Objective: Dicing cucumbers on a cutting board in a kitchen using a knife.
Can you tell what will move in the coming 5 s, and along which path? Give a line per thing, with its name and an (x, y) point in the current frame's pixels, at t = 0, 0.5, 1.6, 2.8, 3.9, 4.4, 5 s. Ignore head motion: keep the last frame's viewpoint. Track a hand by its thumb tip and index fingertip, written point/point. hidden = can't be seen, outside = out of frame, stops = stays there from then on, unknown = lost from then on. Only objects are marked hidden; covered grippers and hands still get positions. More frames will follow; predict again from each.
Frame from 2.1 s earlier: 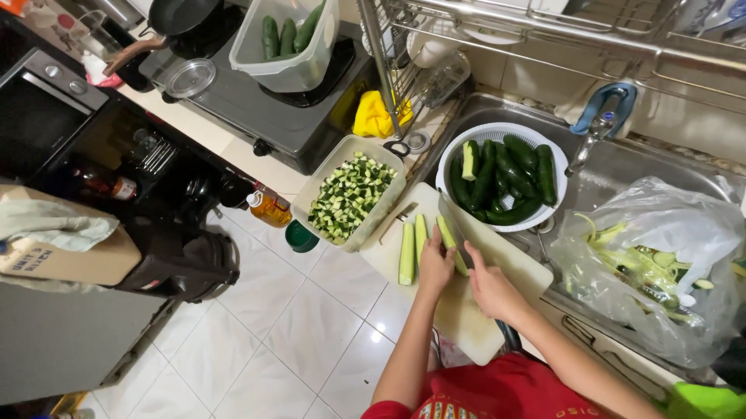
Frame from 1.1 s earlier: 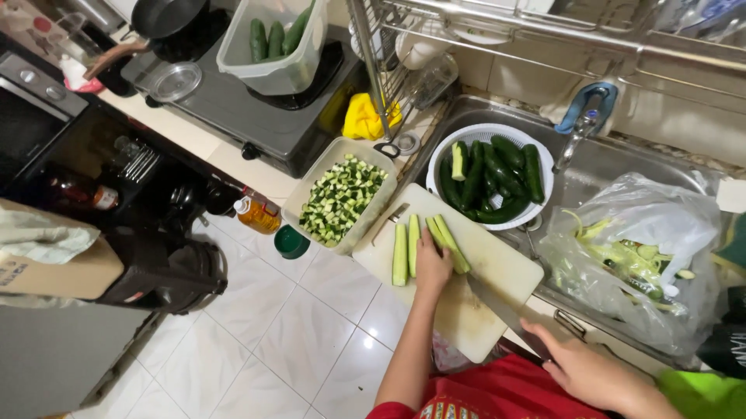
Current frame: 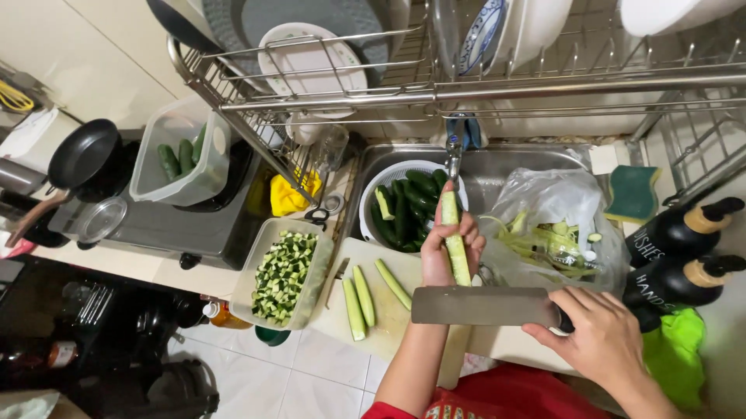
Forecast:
cleaver knife with black handle: (495, 306) (497, 311) (503, 282) (542, 236) (557, 251) (513, 275) (472, 320)
long cucumber strip: (455, 237) (457, 237) (484, 257) (517, 256) (360, 290) stops
long cucumber strip: (394, 284) (394, 284) (394, 284) (394, 284) hidden (424, 263) (432, 256)
left hand: (457, 228)/(451, 182) (439, 200)/(452, 181) (471, 218)/(480, 206) (521, 245)/(501, 226) (383, 284)/(369, 254) (412, 234)/(423, 215) (417, 225)/(419, 206)
right hand: (522, 322)/(555, 306) (526, 327)/(558, 305) (528, 301)/(563, 286) (557, 260)/(586, 269) (586, 259)/(554, 279) (548, 302)/(545, 281) (503, 338)/(527, 310)

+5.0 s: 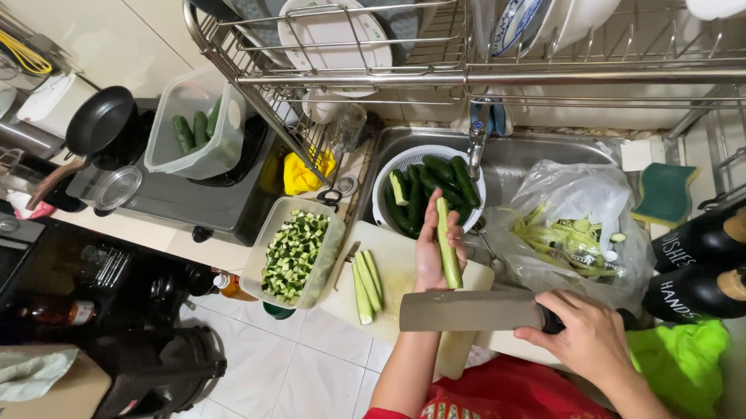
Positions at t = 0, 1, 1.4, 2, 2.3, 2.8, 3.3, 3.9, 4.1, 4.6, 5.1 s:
cleaver knife with black handle: (484, 311) (496, 281) (503, 278) (526, 252) (550, 249) (582, 248) (572, 233) (428, 298) (419, 312) (406, 313) (366, 300)
long cucumber strip: (373, 275) (373, 275) (373, 275) (373, 275) (373, 275) (373, 275) (373, 275) (357, 275) (380, 276) (394, 281) (394, 281)
long cucumber strip: (448, 243) (467, 256) (467, 254) (488, 273) (504, 263) (446, 259) (376, 275) (399, 281) stops
long cucumber strip: (361, 294) (361, 294) (361, 294) (361, 294) (361, 294) (361, 294) (361, 294) (339, 279) (346, 300) (362, 300) (372, 307)
long cucumber strip: (367, 282) (367, 282) (367, 282) (367, 282) (367, 282) (367, 282) (367, 282) (349, 276) (372, 276) (390, 287) (390, 287)
left hand: (434, 211)/(437, 191) (419, 225)/(460, 203) (414, 226)/(458, 200) (436, 227)/(488, 207) (494, 232)/(528, 211) (451, 257)/(444, 233) (380, 282)/(368, 268) (360, 290)/(348, 278) (385, 298)/(375, 284) (371, 312)/(353, 293) (374, 316)/(358, 294)
right hand: (515, 332)/(543, 305) (529, 307)/(559, 289) (534, 305)/(562, 289) (551, 282)/(577, 272) (570, 276)/(594, 273) (599, 274)/(596, 263) (586, 272)/(593, 265) (451, 332)/(448, 316) (443, 343)/(436, 321) (433, 345)/(417, 309) (396, 345)/(378, 309)

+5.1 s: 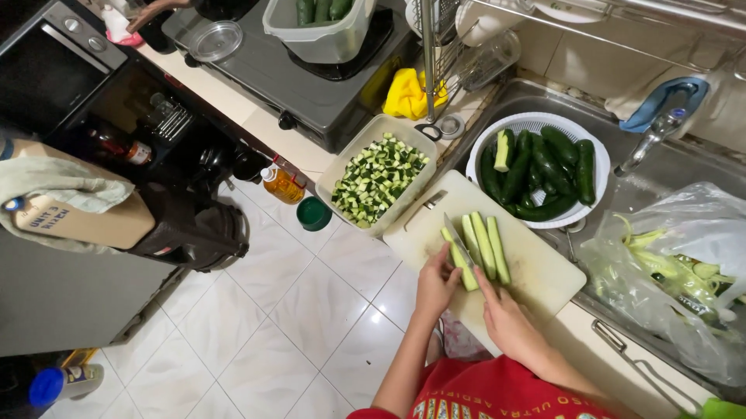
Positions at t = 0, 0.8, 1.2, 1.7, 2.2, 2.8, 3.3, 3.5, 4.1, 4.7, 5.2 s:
cleaver knife with black handle: (465, 251) (452, 241) (447, 236) (459, 257) (480, 284) (516, 318) (530, 288) (511, 284) (526, 285) (553, 273) (521, 262)
long cucumber strip: (459, 260) (451, 246) (451, 250) (453, 250) (454, 250) (461, 249) (454, 253) (448, 255) (452, 249) hidden hidden
bunch of cucumber strips: hidden hidden hidden hidden hidden hidden hidden hidden hidden (492, 235) (481, 249)
left hand: (459, 269)/(448, 241) (457, 270)/(447, 240) (468, 286)/(447, 245) (470, 279)/(446, 244) (472, 282)/(447, 245) (476, 281)/(453, 246) (473, 271)/(464, 253) (461, 267)/(455, 252) (477, 263)/(464, 242) (500, 252)/(501, 221) (483, 269)/(480, 235)
right hand: (483, 307)/(475, 265) (471, 297)/(459, 263) (471, 297)/(458, 265) (486, 316)/(472, 277) (513, 351)/(499, 303) (548, 371)/(530, 324) (549, 334)/(538, 292) (529, 331)/(518, 288) (543, 322)/(533, 282) (564, 322)/(566, 288) (535, 311)/(531, 278)

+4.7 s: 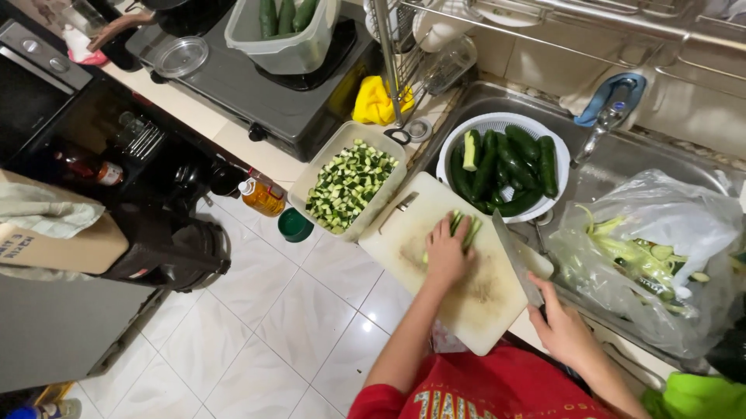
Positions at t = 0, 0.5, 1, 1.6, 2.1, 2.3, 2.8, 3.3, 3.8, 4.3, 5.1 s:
cleaver knife with black handle: (519, 263) (490, 255) (476, 246) (468, 236) (457, 229) (458, 229) (456, 239) (455, 238) (448, 228) (441, 232) (440, 239)
bunch of cucumber strips: (462, 232) (452, 246) (439, 244) (435, 243) (429, 242) (429, 242) (426, 246) (427, 245) (424, 246) stops
left hand: (470, 248)/(469, 217) (455, 264)/(450, 232) (456, 258)/(445, 230) (455, 250)/(446, 228) (453, 248)/(445, 228) (454, 248)/(444, 227) (454, 251)/(441, 229) (446, 251)/(436, 227) (449, 250)/(435, 227) (450, 254)/(434, 246) (441, 258)/(430, 243)
right hand: (531, 309)/(532, 277) (506, 301)/(500, 270) (491, 288)/(487, 258) (484, 281)/(482, 256) (478, 279)/(470, 252) (479, 273)/(470, 246) (478, 282)/(468, 258) (478, 279)/(470, 253) (469, 269)/(461, 247) (465, 281)/(455, 258) (466, 285)/(456, 259)

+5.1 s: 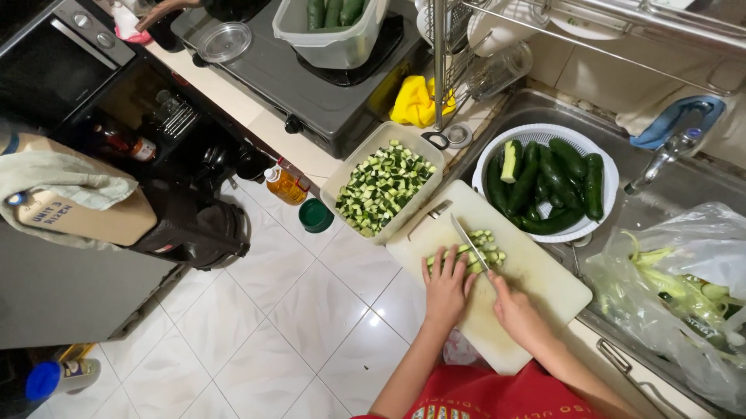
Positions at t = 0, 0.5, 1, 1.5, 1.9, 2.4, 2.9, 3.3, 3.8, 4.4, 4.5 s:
cleaver knife with black handle: (476, 253) (473, 253) (472, 247) (468, 253) (467, 249) (460, 250) (466, 255) (482, 257) (499, 298) (507, 308) (502, 320)
short cucumber piece: hidden hidden hidden hidden hidden hidden hidden hidden (458, 272) (459, 288) (461, 291)
left hand: (476, 273)/(465, 256) (475, 272)/(463, 255) (477, 272)/(462, 255) (470, 274)/(459, 258) (471, 275)/(457, 258) (469, 276)/(458, 262) (465, 280)/(455, 269) (456, 271)/(448, 261) (455, 282)/(449, 275) (465, 299)/(453, 286) (466, 302)/(454, 286)
right hand: (499, 304)/(490, 275) (499, 301)/(488, 277) (498, 293)/(489, 271) (491, 304)/(483, 274) (493, 296)/(482, 272) (485, 294)/(475, 273) (492, 301)/(481, 277) (506, 306)/(498, 282) (527, 349)/(516, 317) (537, 363)/(527, 329) (534, 368)/(524, 335)

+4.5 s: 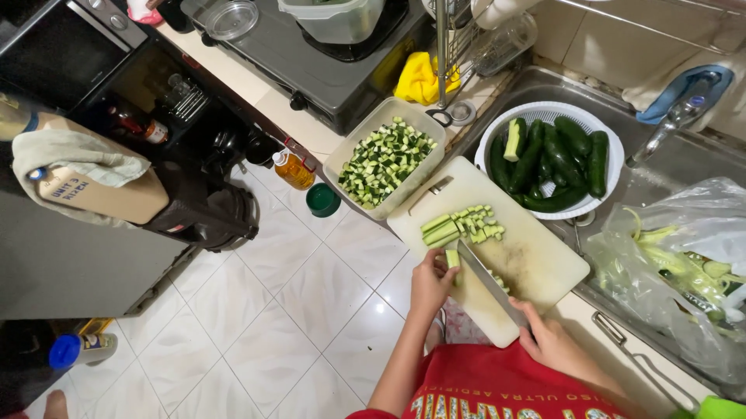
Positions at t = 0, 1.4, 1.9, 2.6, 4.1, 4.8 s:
cleaver knife with black handle: (493, 287) (480, 280) (531, 303) (497, 275) (482, 274) (478, 278)
short cucumber piece: (452, 258) (465, 271) (469, 269) (470, 269) (465, 268) (462, 272)
left hand: (457, 268)/(446, 254) (464, 271)/(452, 255) (465, 270)/(453, 253) (474, 275)/(468, 263) (469, 275)/(460, 261) (465, 276)/(460, 268)
right hand: (522, 333)/(513, 302) (516, 334)/(500, 305) (572, 353)/(556, 322) (533, 327)/(519, 296) (522, 330)/(508, 295) (517, 335)/(500, 299)

